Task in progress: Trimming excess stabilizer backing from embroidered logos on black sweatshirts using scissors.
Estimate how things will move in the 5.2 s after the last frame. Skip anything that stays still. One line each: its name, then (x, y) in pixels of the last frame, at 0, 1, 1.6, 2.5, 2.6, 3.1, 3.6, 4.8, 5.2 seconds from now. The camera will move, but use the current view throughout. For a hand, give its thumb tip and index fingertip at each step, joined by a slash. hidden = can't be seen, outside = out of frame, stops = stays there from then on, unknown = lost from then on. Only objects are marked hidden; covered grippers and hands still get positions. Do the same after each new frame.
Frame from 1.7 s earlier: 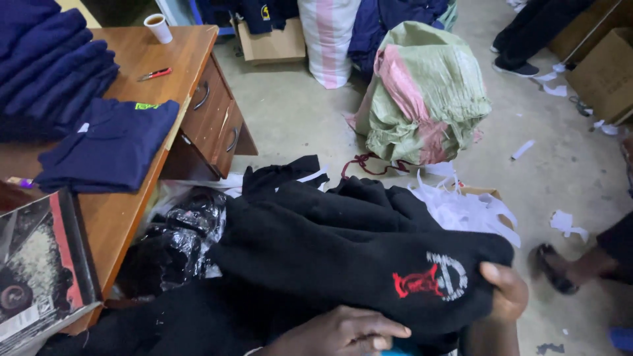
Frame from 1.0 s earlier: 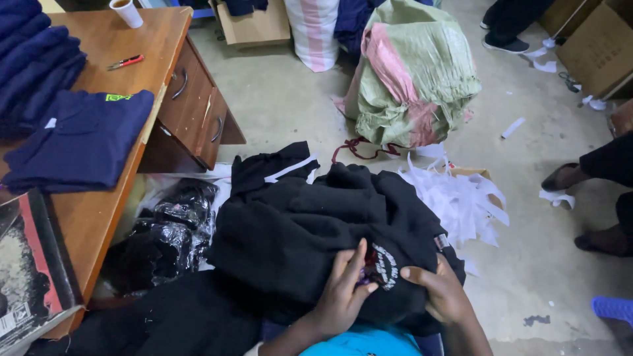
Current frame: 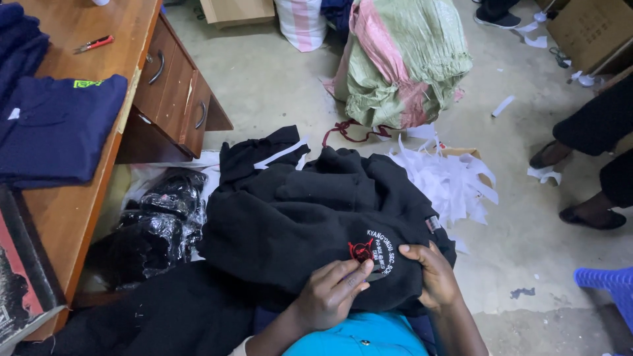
purple thread snips: (368, 279) (364, 267) stops
left hand: (365, 284)/(371, 261) (357, 278)/(361, 258) stops

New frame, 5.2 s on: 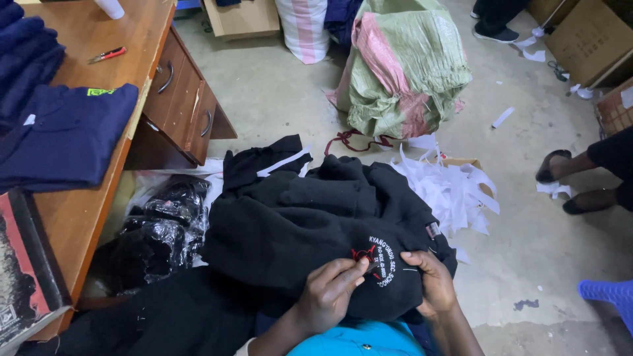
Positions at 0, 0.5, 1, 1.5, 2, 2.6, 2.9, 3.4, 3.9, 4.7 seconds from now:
purple thread snips: (365, 270) (365, 270) (368, 267) (367, 267) (366, 266) (377, 272) (378, 272) (378, 270) (373, 270) (372, 270)
right hand: (407, 257)/(394, 252) (408, 260)/(398, 252) (409, 265)/(399, 239) (407, 265)/(397, 242) (408, 264)/(398, 242) (400, 258)/(389, 243) (399, 256)/(388, 244) (397, 256)/(387, 242) (397, 257)/(388, 245) (400, 247)/(388, 238)

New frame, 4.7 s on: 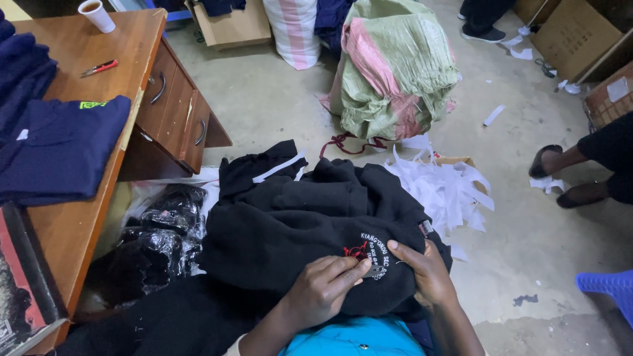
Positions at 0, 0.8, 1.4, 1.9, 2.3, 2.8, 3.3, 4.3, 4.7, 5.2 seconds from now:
purple thread snips: (365, 270) (366, 270) (357, 258) (354, 271) (357, 273) (359, 278) (350, 273) stops
left hand: (359, 278)/(368, 263) (360, 274)/(371, 263) (356, 264)/(359, 241) (351, 282)/(359, 262) (351, 286)/(353, 261) (357, 287)/(357, 265) (347, 285)/(347, 265) stops
right hand: (393, 246)/(381, 238) (392, 248)/(383, 239) (386, 271)/(377, 255) (401, 257)/(384, 240) (403, 258)/(391, 238) (402, 261)/(388, 243) (404, 263)/(385, 252) stops

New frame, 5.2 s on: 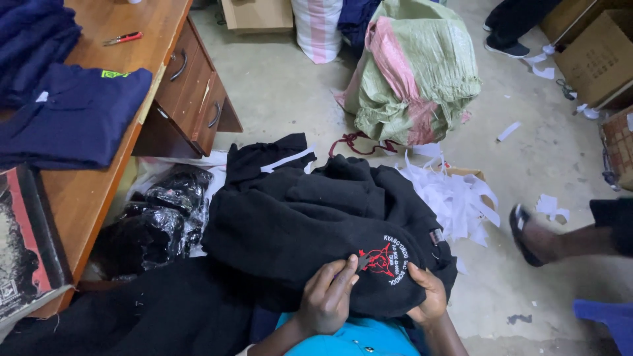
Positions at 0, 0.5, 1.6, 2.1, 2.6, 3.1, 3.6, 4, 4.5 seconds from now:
purple thread snips: (357, 266) (356, 267) (350, 269) (356, 259) (354, 260) (355, 256) (354, 252) stops
left hand: (353, 278)/(354, 257) (353, 279)/(353, 259) (350, 273)/(352, 256) (352, 274)/(367, 254) (348, 265)/(368, 249) (357, 263)/(371, 251) (354, 259)/(369, 254) (351, 255)/(365, 249) (356, 255)/(370, 249)
right hand: (410, 266)/(392, 254) (411, 268)/(393, 253) (414, 266)/(393, 257) (407, 274)/(397, 241) (409, 268)/(397, 240) (407, 269)/(392, 243) (407, 268)/(390, 251) (405, 269)/(393, 246) (404, 268)/(390, 245)

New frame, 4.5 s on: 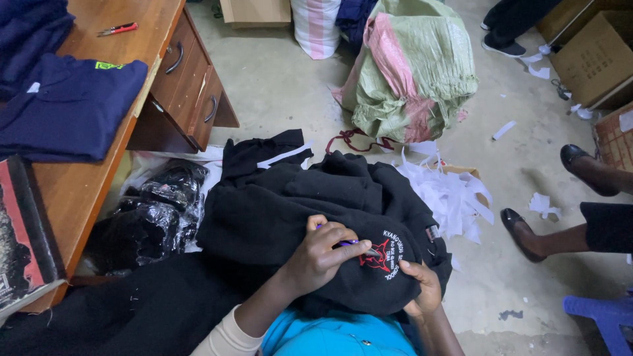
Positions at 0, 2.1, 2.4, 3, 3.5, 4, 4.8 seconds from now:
black sweatshirt with embroidered logo: (325, 229) hidden hidden (361, 238) (338, 228) (326, 241) (328, 241)
purple thread snips: (356, 246) hidden hidden (46, 191) stops
left hand: (355, 251)/(369, 246) (45, 187)/(16, 186) (47, 178)/(32, 171) (307, 259)/(308, 225) (299, 233)/(306, 248) (292, 204)/(300, 192) (325, 214)/(325, 229)

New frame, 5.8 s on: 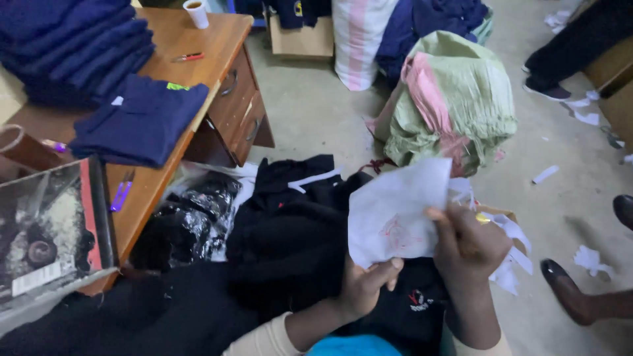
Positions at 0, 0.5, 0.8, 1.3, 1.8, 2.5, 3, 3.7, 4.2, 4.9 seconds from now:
black sweatshirt with embroidered logo: (346, 262) (351, 267) (351, 261) (327, 250) (326, 249) (352, 260) (369, 258) (348, 260) (356, 260) (349, 261)
large black-handled scissors: (28, 237) (28, 237) (28, 237) (28, 237) (28, 223) (300, 269) (347, 308) (354, 288) (322, 279) (331, 297)
left hand: (395, 262)/(394, 229) (355, 243)/(352, 251) (350, 252)/(348, 261) (54, 231)/(39, 230) (40, 244)/(12, 261) (292, 303)/(294, 287) (316, 344)/(323, 324) (329, 319)/(331, 300) (268, 288)/(272, 268) (291, 329)/(299, 297)
right hand: (433, 210)/(446, 208) (408, 224)/(424, 202) (351, 270)/(350, 237) (357, 240)/(359, 232) (361, 244)/(361, 229) (418, 241)/(402, 236) (434, 244)/(415, 236) (387, 291)/(379, 278) (444, 277)/(440, 265) (399, 296)/(400, 274)

